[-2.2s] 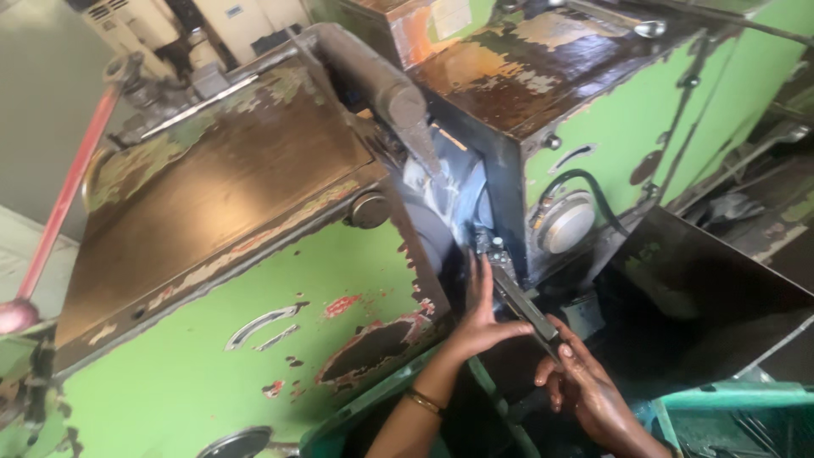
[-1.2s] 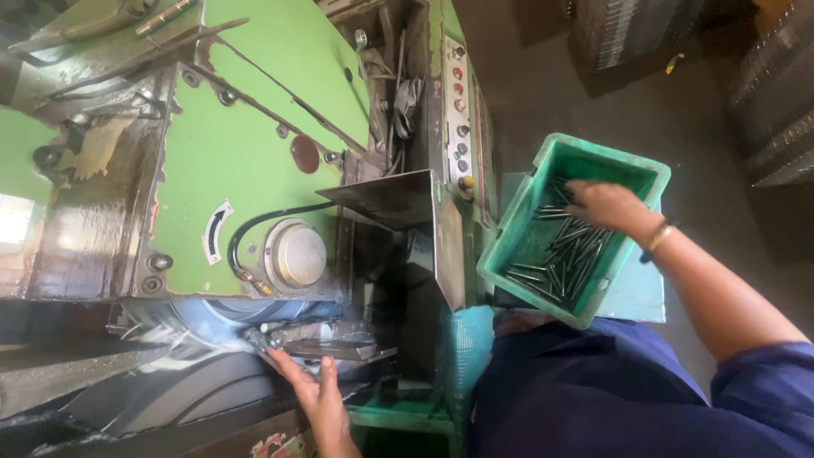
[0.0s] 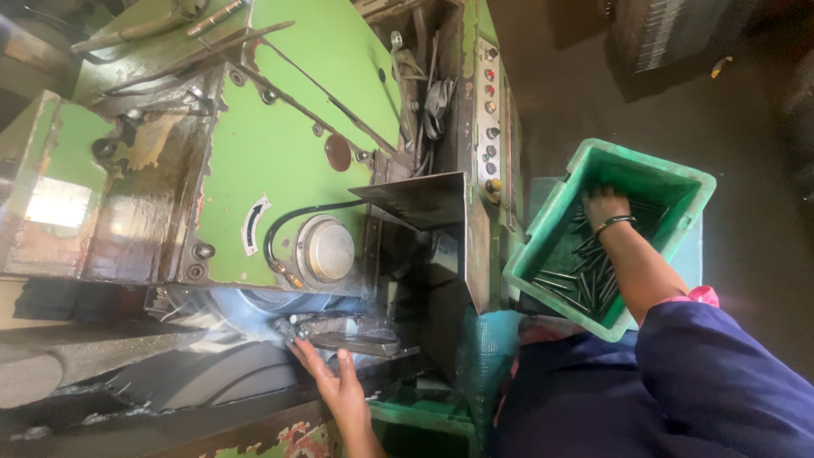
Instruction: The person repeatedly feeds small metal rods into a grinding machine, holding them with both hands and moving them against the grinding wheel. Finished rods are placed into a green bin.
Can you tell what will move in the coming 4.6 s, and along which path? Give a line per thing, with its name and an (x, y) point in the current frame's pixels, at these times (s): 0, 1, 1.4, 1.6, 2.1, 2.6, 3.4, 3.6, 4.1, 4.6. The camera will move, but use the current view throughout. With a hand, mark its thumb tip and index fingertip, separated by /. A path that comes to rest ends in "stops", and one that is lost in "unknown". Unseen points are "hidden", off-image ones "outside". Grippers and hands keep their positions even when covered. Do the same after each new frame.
bunch of small metal rods: hidden hidden hidden hidden hidden hidden (438, 278) (434, 303) (429, 326) (426, 325)
left hand: (343, 351)/(301, 337) (386, 305)/(342, 274) (362, 337)/(314, 311) (361, 339)/(315, 313) (359, 330)/(313, 307) (357, 325)/(309, 308) (356, 338)/(304, 330) (363, 338)/(307, 328) (401, 345)/(306, 325) (372, 341)/(307, 324)
right hand: (582, 197)/(587, 191) (321, 284)/(316, 282) (278, 319)/(252, 330) (322, 309)/(283, 311) (355, 305)/(305, 303) (360, 304)/(310, 299) (428, 281)/(428, 290) (434, 302)/(440, 314) (422, 335)/(424, 336) (418, 330)/(415, 330)

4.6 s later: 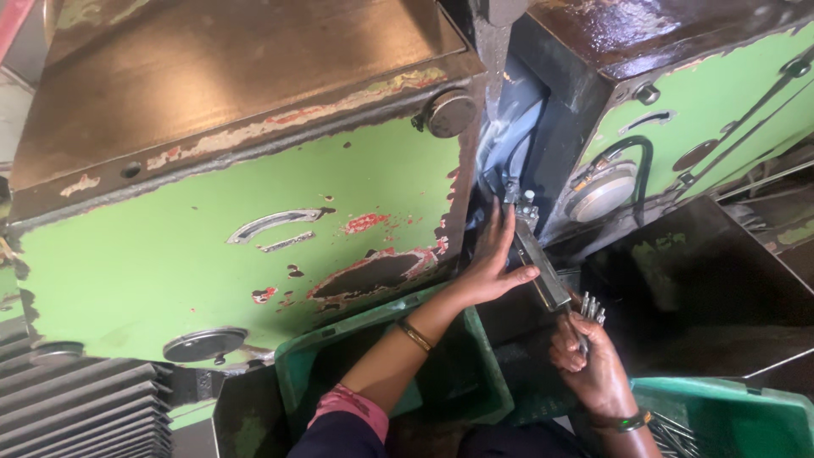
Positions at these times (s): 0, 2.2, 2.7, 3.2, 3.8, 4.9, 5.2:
bunch of small metal rods: (586, 318) hidden (580, 322) (584, 325) (574, 331) (588, 326) (583, 326)
left hand: (537, 274)/(508, 205) (531, 285)/(498, 200) (534, 280)/(507, 210) (532, 277)/(508, 210) (536, 286)/(508, 211) (536, 294)/(505, 209) (529, 269)/(507, 211)
right hand: (580, 313)/(568, 309) (537, 257)/(529, 275) (581, 315)/(573, 308) (591, 310)/(580, 310) (569, 326)/(561, 290) (592, 314)/(576, 291) (588, 312)/(567, 309)

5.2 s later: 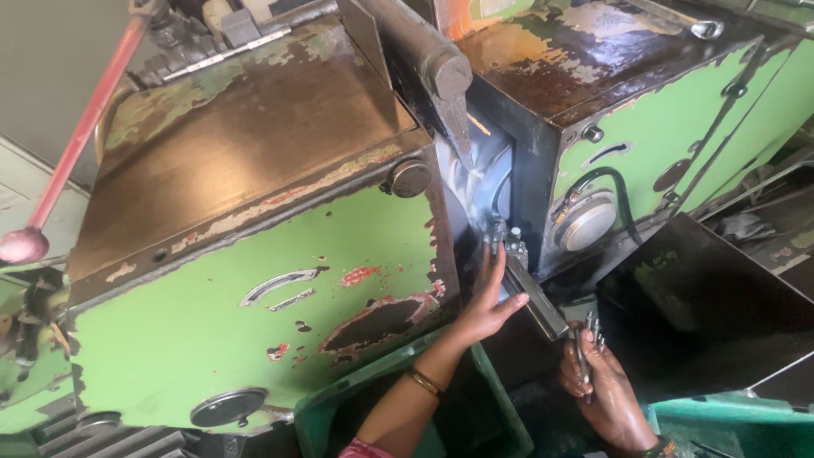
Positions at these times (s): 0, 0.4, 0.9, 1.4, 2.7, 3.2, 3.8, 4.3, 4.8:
bunch of small metal rods: (588, 350) (581, 347) (583, 352) (593, 345) (581, 351) (597, 355) (583, 347) (571, 356) (591, 356)
left hand: (526, 298)/(498, 244) (532, 311)/(496, 243) (520, 292)/(497, 245) (539, 330)/(494, 244) (531, 306)/(497, 246) (542, 336)/(495, 246) (526, 301)/(499, 247) (539, 329)/(495, 247) (526, 295)/(501, 248)
right hand: (589, 336)/(569, 335) (567, 346)/(563, 347) (584, 338)/(570, 331) (594, 332)/(587, 317) (577, 342)/(565, 337) (600, 338)/(593, 325) (586, 344)/(572, 314) (573, 343)/(557, 321) (589, 341)/(582, 313)

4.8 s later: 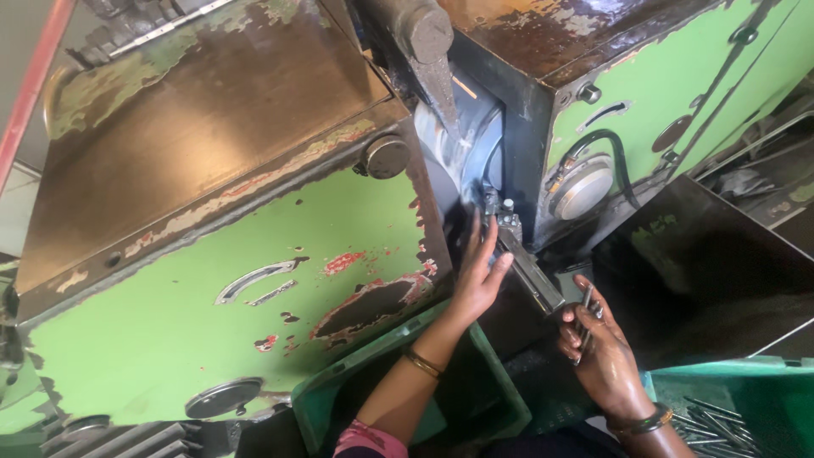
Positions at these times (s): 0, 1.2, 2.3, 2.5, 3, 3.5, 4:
bunch of small metal rods: (585, 323) (567, 319) (581, 317) (588, 316) (562, 325) (568, 321) (587, 311)
left hand: (518, 265)/(490, 218) (516, 269)/(487, 216) (531, 303)/(483, 216) (525, 285)/(486, 216) (518, 270)/(487, 215) (523, 280)/(486, 218) (535, 307)/(484, 218)
right hand: (583, 309)/(576, 280) (569, 310)/(563, 318) (590, 309)/(580, 289) (598, 304)/(585, 287) (567, 321)/(555, 285) (582, 304)/(560, 290) (594, 310)/(596, 287)

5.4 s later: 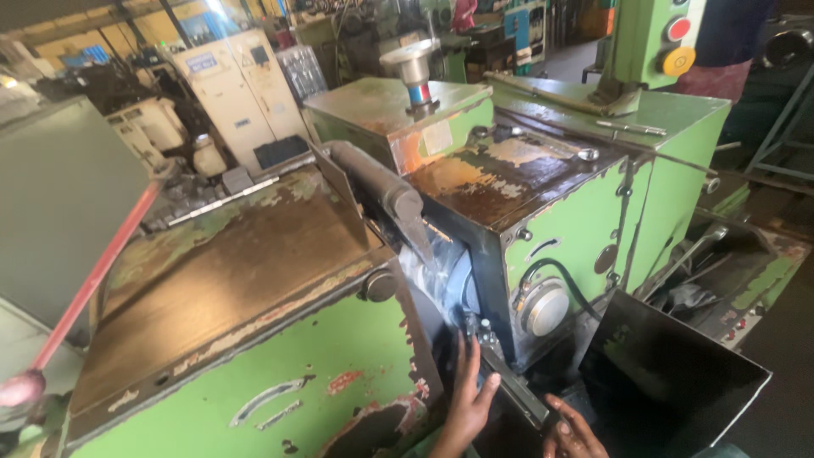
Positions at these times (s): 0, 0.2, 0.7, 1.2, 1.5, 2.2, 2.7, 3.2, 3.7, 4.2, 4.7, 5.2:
left hand: (501, 381)/(472, 339) (518, 404)/(470, 339) (515, 402)/(470, 337) (501, 382)/(473, 336) (494, 381)/(476, 343) unknown
right hand: (559, 420)/(553, 402) (561, 410)/(552, 393) (555, 418)/(547, 396) outside outside outside outside outside outside outside outside outside

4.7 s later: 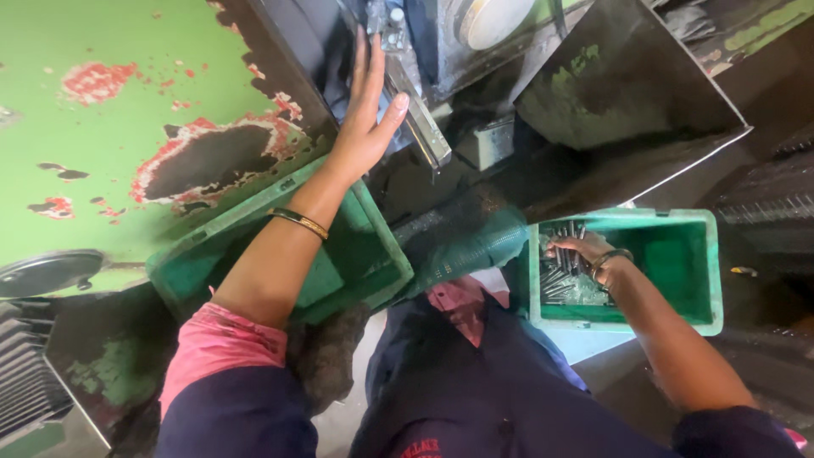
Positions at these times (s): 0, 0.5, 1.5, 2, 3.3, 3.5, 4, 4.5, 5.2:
bunch of small metal rods: (572, 249) (583, 293) (473, 183) (488, 174) (470, 195) (480, 189) (485, 198) stops
left hand: (405, 98)/(376, 35) (413, 104)/(381, 41) (431, 159)/(378, 45) (428, 150)/(380, 47) (422, 153)/(379, 53) (402, 116)/(378, 53) (416, 164)/(371, 63) (406, 121)/(375, 49) (412, 123)/(382, 52)
right hand: (552, 243)/(551, 249) (571, 289)/(563, 285) (460, 175)/(456, 175) (479, 163)/(477, 154) (465, 173)/(457, 176) (481, 165)/(474, 167) (484, 179)/(478, 178) (471, 191)/(463, 179) (483, 172)/(475, 171)

